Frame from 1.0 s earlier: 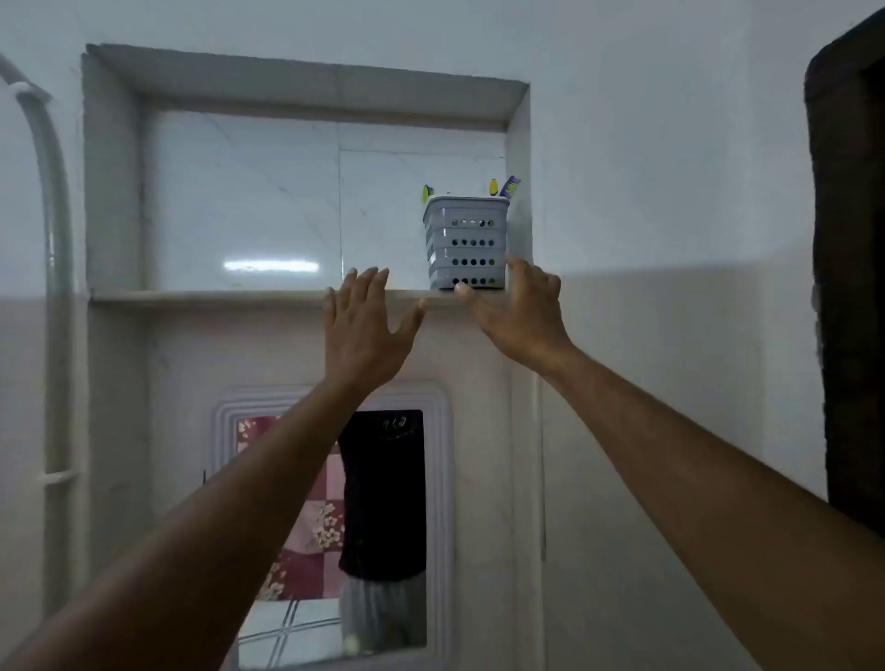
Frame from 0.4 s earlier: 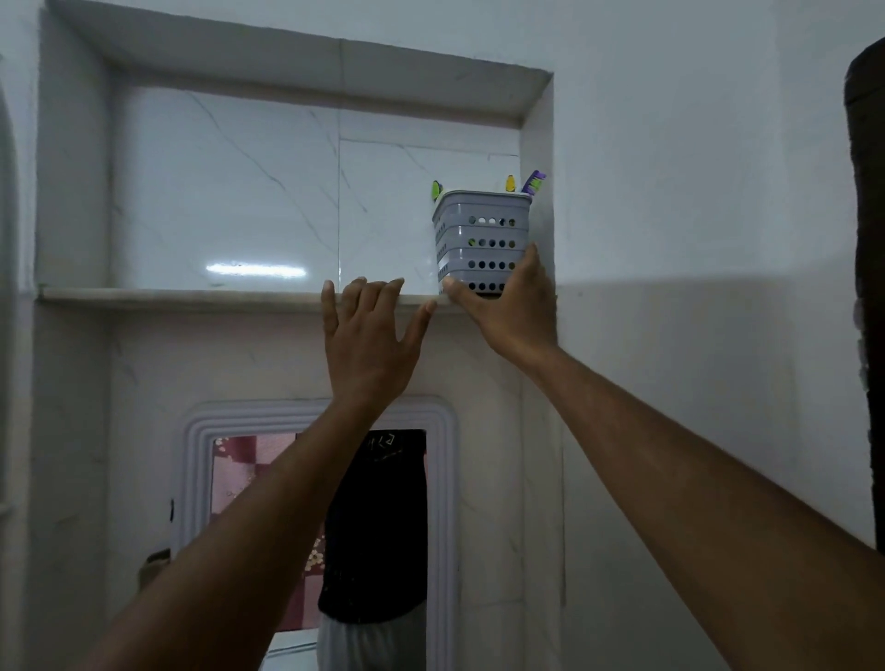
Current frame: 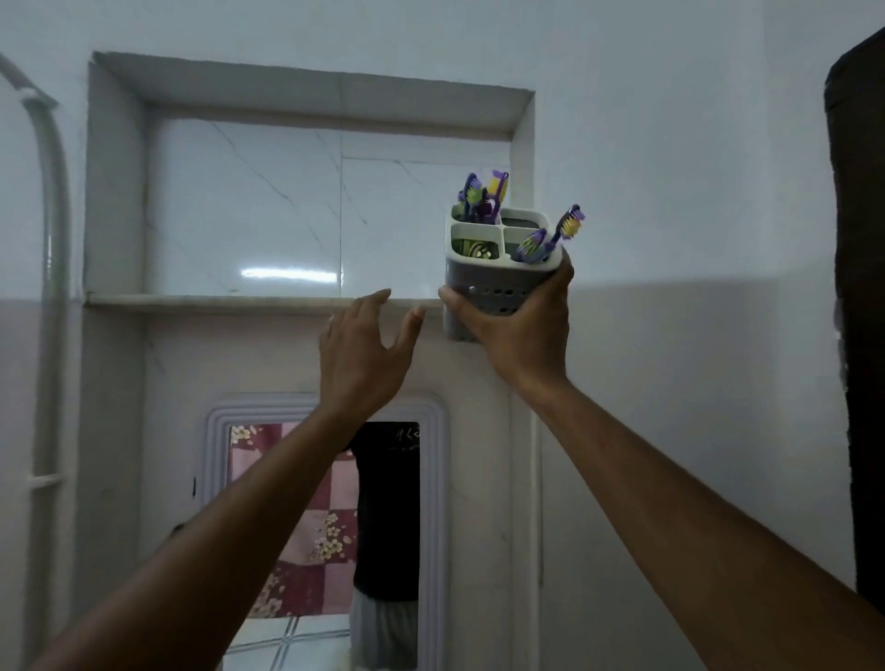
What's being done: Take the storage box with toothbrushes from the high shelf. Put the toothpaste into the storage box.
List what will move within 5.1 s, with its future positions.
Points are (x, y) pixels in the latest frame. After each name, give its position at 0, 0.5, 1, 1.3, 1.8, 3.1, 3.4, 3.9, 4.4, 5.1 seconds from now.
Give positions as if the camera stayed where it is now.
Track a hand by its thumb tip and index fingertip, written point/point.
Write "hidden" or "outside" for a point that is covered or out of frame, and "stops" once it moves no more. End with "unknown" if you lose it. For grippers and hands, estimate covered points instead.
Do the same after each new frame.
grey perforated toothbrush storage box: (501, 274) (521, 565) outside outside outside outside outside outside outside outside
left hand: (418, 308)/(384, 287) (414, 562)/(385, 541) outside outside outside outside outside outside outside outside
right hand: (443, 285)/(552, 243) (463, 589)/(543, 515) outside outside outside outside outside outside outside outside

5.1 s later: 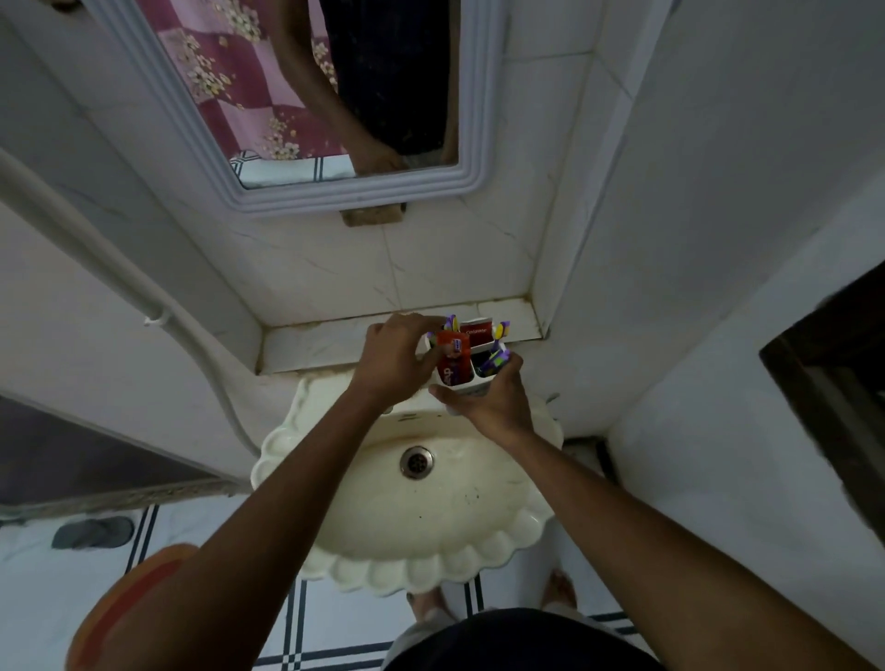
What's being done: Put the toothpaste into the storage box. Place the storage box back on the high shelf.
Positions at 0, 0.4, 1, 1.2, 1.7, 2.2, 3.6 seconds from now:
grey perforated toothbrush storage box: (473, 367) (464, 365) (465, 360) (479, 341) (563, 90) hidden hidden
red and purple toothpaste tube with white cap: (478, 333) (467, 332) (470, 322) (483, 297) outside hidden hidden
red toothpaste tube with red cap: (454, 357) (450, 361) (450, 340) (462, 315) outside hidden hidden
left hand: (444, 343)/(445, 325) (436, 345)/(425, 350) (407, 320)/(393, 305) (410, 307)/(392, 290) (420, 91)/(380, 59) unknown
right hand: (430, 387)/(492, 354) (418, 381)/(485, 357) (432, 372)/(490, 340) (447, 350)/(507, 316) (522, 47)/(628, 20) unknown

